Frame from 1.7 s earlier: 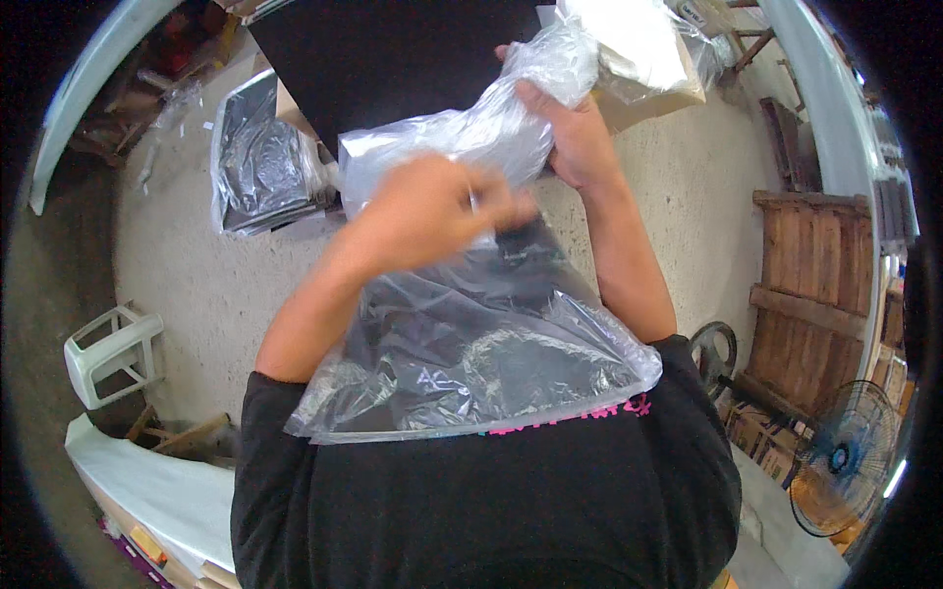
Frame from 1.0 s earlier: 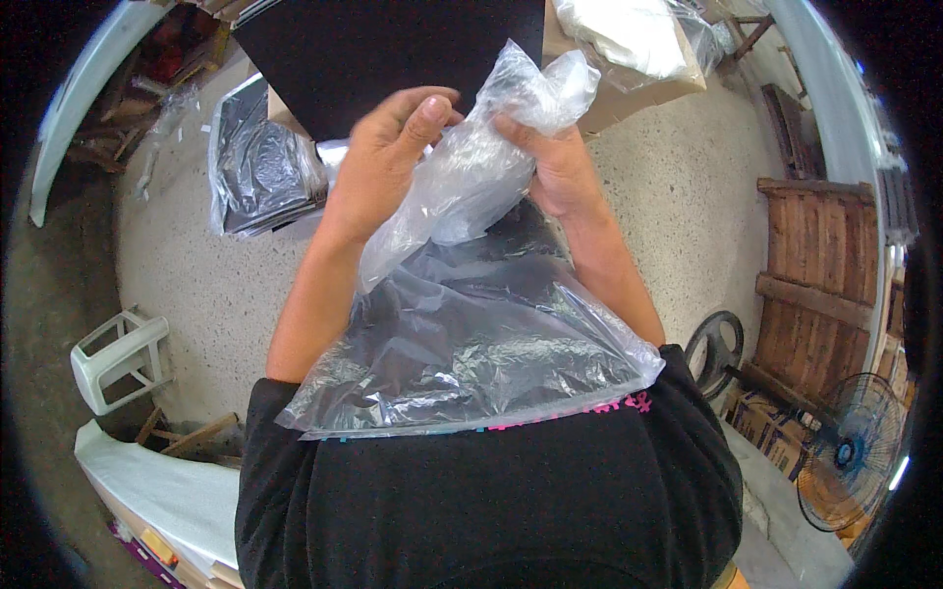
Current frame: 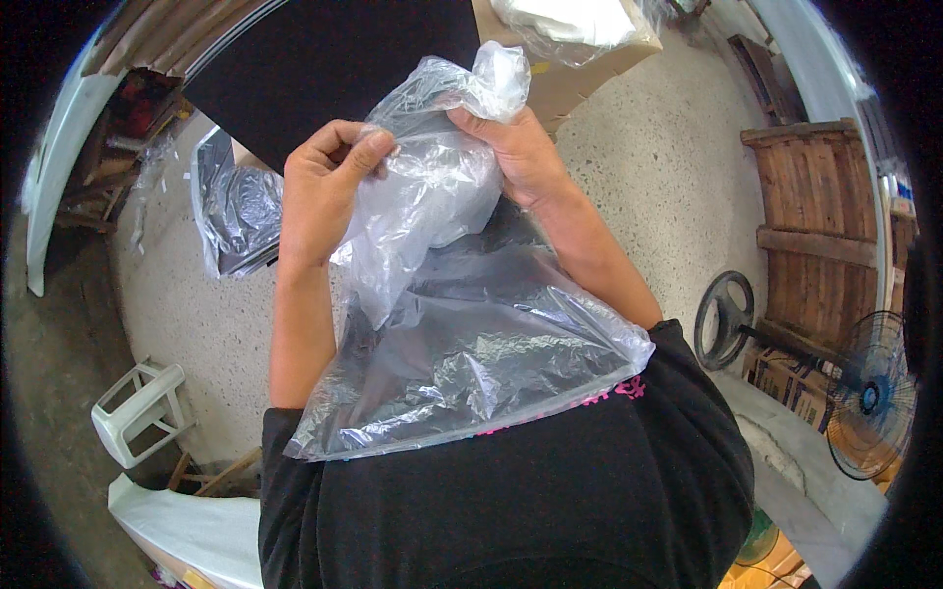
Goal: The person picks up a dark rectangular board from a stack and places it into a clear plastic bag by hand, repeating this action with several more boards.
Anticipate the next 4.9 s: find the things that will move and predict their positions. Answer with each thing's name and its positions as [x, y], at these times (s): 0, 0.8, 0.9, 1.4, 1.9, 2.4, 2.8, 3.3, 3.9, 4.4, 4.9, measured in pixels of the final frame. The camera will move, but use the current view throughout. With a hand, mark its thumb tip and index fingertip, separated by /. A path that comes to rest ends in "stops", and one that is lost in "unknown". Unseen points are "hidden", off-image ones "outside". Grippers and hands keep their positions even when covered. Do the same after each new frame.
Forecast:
bunch of clear plastic bags: [435, 165] [458, 169] [437, 169] [462, 178] [473, 193] [432, 179] [422, 184] [401, 197] [417, 135] [403, 144] [515, 153]
black and white board: [332, 71] [332, 71] [332, 71] [332, 71] [332, 71] [332, 71] [332, 71] [332, 71] [342, 62] [350, 65] [465, 297]
left hand: [376, 127]/[387, 141] [351, 106]/[366, 118] [328, 120]/[342, 123] [406, 172]/[396, 165] [385, 164]/[382, 163] [310, 197]/[327, 190] [241, 204]/[263, 187] [232, 215]/[256, 183] [203, 139]/[194, 83] [240, 165]/[249, 158] [350, 226]/[352, 221]
right hand: [456, 110]/[449, 102] [528, 95]/[518, 105] [513, 99]/[518, 110] [487, 150]/[487, 115] [525, 133]/[501, 125] [479, 100]/[456, 124] [484, 122]/[466, 129] [493, 192]/[462, 181] outside [498, 57]/[476, 66] [512, 164]/[515, 150]

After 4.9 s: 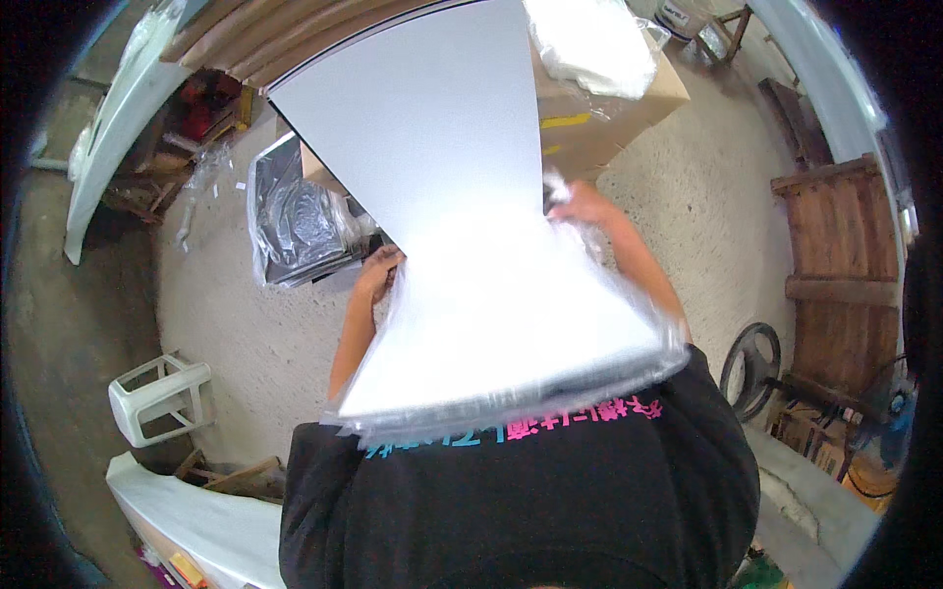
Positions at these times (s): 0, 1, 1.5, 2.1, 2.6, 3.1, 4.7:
bunch of clear plastic bags: [557, 199] [449, 137] [433, 137] [440, 151] [461, 163] [530, 195] [475, 190]
black and white board: [501, 331] [488, 345] stops
left hand: [399, 253]/[401, 249] [395, 110]/[397, 109] [380, 115]/[374, 105] [365, 121]/[378, 129] [344, 111]/[364, 131] [471, 255]/[467, 243] [294, 246]/[309, 220]
right hand: [554, 209]/[558, 195] [450, 87]/[437, 83] [468, 95]/[454, 81] [466, 100]/[456, 92] [482, 127]/[466, 113] [548, 85]/[538, 72] [582, 115]/[565, 96]

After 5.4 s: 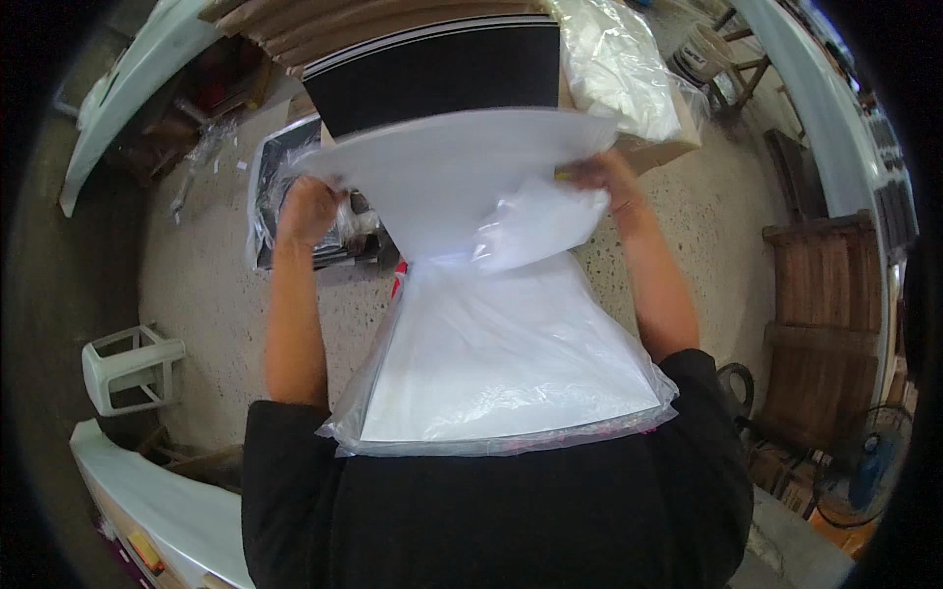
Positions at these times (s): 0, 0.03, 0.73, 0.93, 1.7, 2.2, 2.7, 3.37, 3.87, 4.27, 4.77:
bunch of clear plastic bags: [542, 224] [531, 235] [563, 144] [490, 162] [447, 176] [440, 159] [439, 156] [484, 215] [467, 229] [484, 203] [482, 173]
black and white board: [449, 177] [450, 168] [486, 350] stops
left hand: [336, 183]/[345, 179] [341, 200]/[350, 196] [470, 174]/[466, 144] [505, 138]/[491, 123] [434, 134]/[427, 113] [412, 104]/[421, 118] [419, 114]/[419, 113] [456, 188]/[456, 207] [294, 148]/[331, 133] [359, 211]/[380, 209] [313, 158]/[326, 120]
right hand: [591, 160]/[578, 165] [579, 172]/[567, 177] [586, 64]/[550, 37] [502, 91]/[477, 69] [472, 112]/[457, 93] [480, 100]/[470, 90] [470, 116]/[461, 109] [536, 157]/[519, 138] [561, 211]/[543, 194] [604, 152]/[569, 144] [598, 112]/[614, 84]

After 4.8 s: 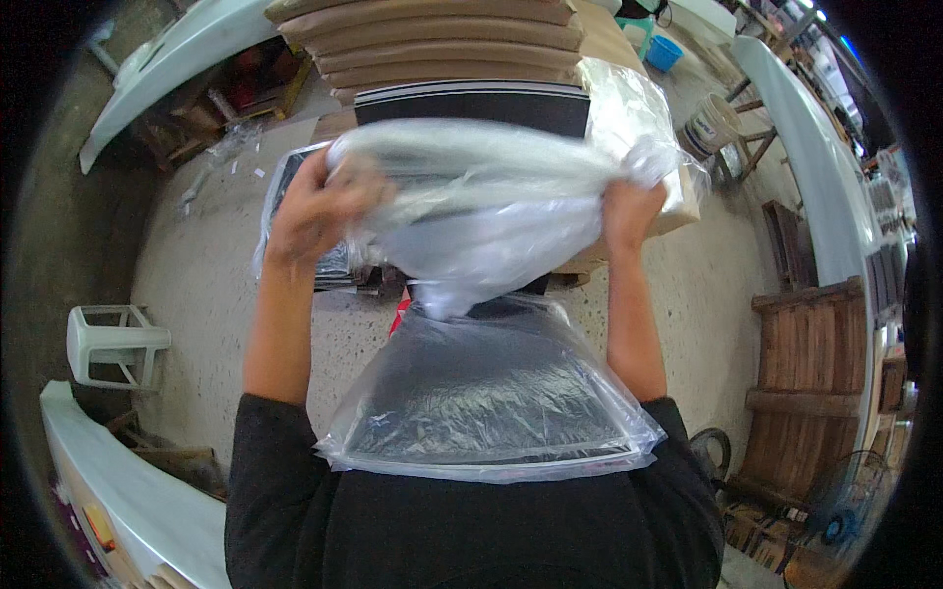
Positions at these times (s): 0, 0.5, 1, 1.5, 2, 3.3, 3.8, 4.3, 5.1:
bunch of clear plastic bags: [501, 228] [544, 271] [518, 308] [640, 240] [527, 212] [514, 248] [505, 258] [508, 250] [525, 262]
black and white board: [471, 109] [449, 230] [480, 242] [485, 377] stops
black and white board: hidden [470, 137] [470, 137] [470, 137] [470, 137] [470, 137] [470, 137] [470, 137] [471, 205]
left hand: [349, 188]/[366, 152] [344, 184]/[348, 168] [395, 309]/[395, 310] [417, 251]/[414, 238] [525, 224]/[504, 204] [440, 163]/[448, 177] [421, 203]/[423, 218] [362, 259]/[405, 244] [348, 196]/[362, 182]
right hand: [612, 181]/[630, 156] [621, 214]/[621, 194] [554, 302]/[549, 302] [659, 163]/[642, 145] [520, 177]/[494, 149] [537, 210]/[522, 202] [611, 223]/[584, 220] [612, 241]/[592, 208] [635, 189]/[615, 172]

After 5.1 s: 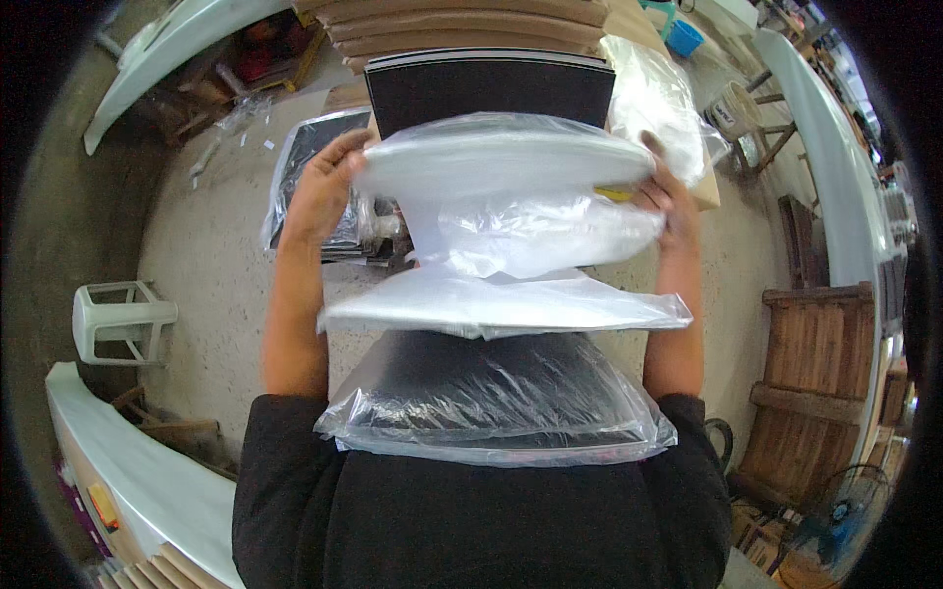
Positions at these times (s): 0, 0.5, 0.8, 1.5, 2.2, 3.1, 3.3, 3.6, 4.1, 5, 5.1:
bunch of clear plastic bags: [545, 236] [575, 277] [637, 253] [545, 196] [538, 202] [542, 201] [540, 200] [543, 224] [565, 247] [575, 229] [622, 236]
black and white board: [494, 174] [498, 325] [507, 354] stops
black and white board: [486, 88] [486, 88] [486, 88] [486, 88] [486, 88] [486, 88] [486, 88] [486, 88] [486, 88] [478, 170] [485, 220]
left hand: [364, 161]/[380, 148] [406, 282]/[407, 287] [424, 231]/[423, 224] [518, 145]/[501, 96] [497, 131]/[496, 137] [467, 128]/[474, 134] [467, 118]/[476, 131] [433, 101]/[455, 111] [464, 224]/[470, 226] [369, 144]/[375, 102] [375, 215]/[385, 184]
right hand: [660, 169]/[640, 151] [559, 295]/[551, 289] [704, 163]/[699, 147] [557, 124]/[537, 116] [541, 143]/[528, 133] [590, 139]/[572, 124] [590, 127]/[570, 117] [595, 168]/[567, 147] [652, 186]/[628, 167] [627, 147]/[623, 97] [640, 207]/[651, 188]

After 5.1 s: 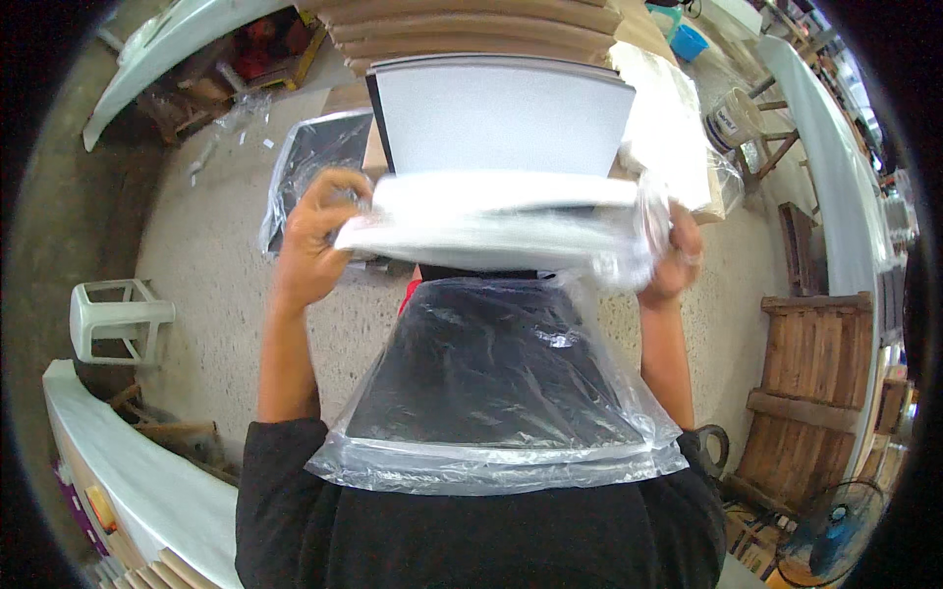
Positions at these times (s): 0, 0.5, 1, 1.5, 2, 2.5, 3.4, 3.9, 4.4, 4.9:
bunch of clear plastic bags: [626, 250] [607, 281] [614, 230] [529, 216] [527, 205] [517, 210] [478, 230] [474, 209] [480, 239] [489, 223]
black and white board: [486, 236] [487, 238] [509, 392] stops
left hand: [371, 230]/[381, 197] [403, 289]/[406, 289] [465, 180]/[462, 182] [513, 149]/[508, 142] [493, 130]/[495, 145] [437, 95]/[457, 110] [396, 133]/[431, 143] [493, 224]/[500, 234] [342, 143]/[367, 155] [410, 133]/[427, 143]
right hand: [645, 220]/[657, 202] [573, 285]/[565, 284] [658, 129]/[609, 88] [578, 153]/[558, 132] [588, 148]/[562, 131] [618, 171]/[599, 148] [600, 217]/[586, 206] [562, 214]/[545, 208] [591, 214]/[587, 205] [593, 231]/[582, 216]

